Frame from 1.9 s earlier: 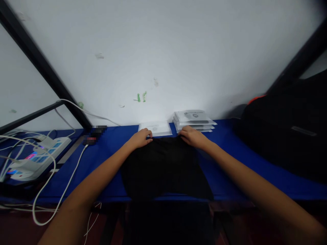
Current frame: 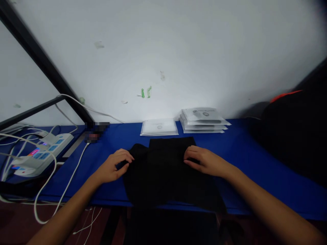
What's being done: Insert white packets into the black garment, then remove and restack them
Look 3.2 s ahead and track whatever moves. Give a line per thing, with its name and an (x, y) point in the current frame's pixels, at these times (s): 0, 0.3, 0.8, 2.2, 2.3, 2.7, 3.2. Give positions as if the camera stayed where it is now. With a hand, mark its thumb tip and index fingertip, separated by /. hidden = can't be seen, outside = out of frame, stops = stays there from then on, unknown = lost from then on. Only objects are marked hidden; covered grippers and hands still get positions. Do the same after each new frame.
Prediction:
black fabric garment: (160, 152) (160, 153) (155, 150) (163, 150) (165, 150) (175, 155) (185, 159)
left hand: (129, 163)/(132, 163) (132, 159)/(130, 150) (125, 140)/(117, 136) (142, 146)/(137, 146) (144, 143)/(141, 141) (168, 169)/(170, 160) (186, 166)/(185, 159)
right hand: (186, 162)/(185, 163) (186, 162)/(185, 163) (187, 165)/(182, 163) (186, 165)/(181, 158) (186, 161)/(182, 154) (187, 159)/(183, 154) (190, 164)/(179, 154)

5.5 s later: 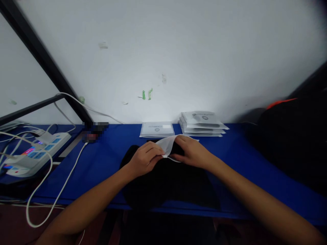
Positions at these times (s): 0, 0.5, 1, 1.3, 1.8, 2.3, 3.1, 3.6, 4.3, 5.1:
black fabric garment: (169, 180) (169, 180) (169, 180) (169, 180) (169, 180) (169, 180) (173, 168) (169, 163) (165, 168) (162, 170)
white packet with logo: (169, 146) (175, 148) (165, 147) (168, 161) (198, 115) (204, 115) stops
left hand: (162, 156)/(166, 156) (165, 165)/(168, 168) (147, 147)/(148, 150) (163, 175)/(167, 174) (165, 166)/(168, 166) (163, 179)/(163, 178) (139, 159)/(137, 161) (155, 147)/(154, 144) (136, 153)/(134, 147) (134, 172)/(131, 165)
right hand: (173, 154)/(169, 145) (167, 168)/(167, 168) (186, 142)/(184, 141) (177, 159)/(166, 152) (208, 123)/(200, 114) (200, 142)/(194, 130) (206, 170)/(201, 170) (191, 145)/(185, 141) (193, 168)/(191, 169) (190, 166)/(189, 165)

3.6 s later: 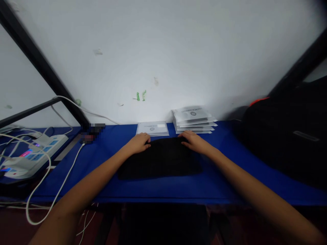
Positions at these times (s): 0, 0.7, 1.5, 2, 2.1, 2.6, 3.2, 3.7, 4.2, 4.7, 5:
black fabric garment: (161, 158) (157, 161) (154, 164) (148, 154) (152, 154) (161, 155) (161, 153) (160, 151) (179, 163) (179, 168) (177, 168)
white packet with logo: (152, 129) (152, 129) (152, 129) (152, 129) (152, 129) (152, 129) (152, 129) (152, 129) (152, 129) (156, 135) (169, 144)
left hand: (150, 145)/(150, 143) (132, 151)/(130, 146) (131, 169)/(127, 162) (124, 142)/(118, 136) (129, 136)/(123, 130) (147, 147)/(148, 147) (143, 148)/(138, 146) (160, 164)/(158, 153) (169, 156)/(168, 150) (148, 144)/(154, 141) (159, 165)/(171, 149)
right hand: (183, 142)/(178, 139) (184, 161)/(182, 163) (182, 161)/(181, 160) (179, 165)/(170, 161) (178, 165)/(169, 161) (178, 167)/(170, 161) (179, 171)/(171, 157) (179, 169)/(172, 158) (188, 165)/(177, 162) (186, 169)/(171, 160) (181, 166)/(170, 157)

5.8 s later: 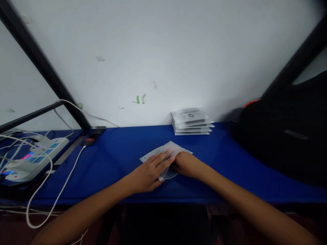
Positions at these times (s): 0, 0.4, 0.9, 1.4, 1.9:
black fabric garment: (174, 152) (175, 143) hidden hidden hidden
white packet with logo: (167, 157) (170, 145) (164, 153) (171, 158) (188, 112)
left hand: (162, 177)/(175, 161) (158, 161)/(160, 166) (151, 153)/(152, 157) (163, 161)/(164, 163) (158, 148)/(158, 144)

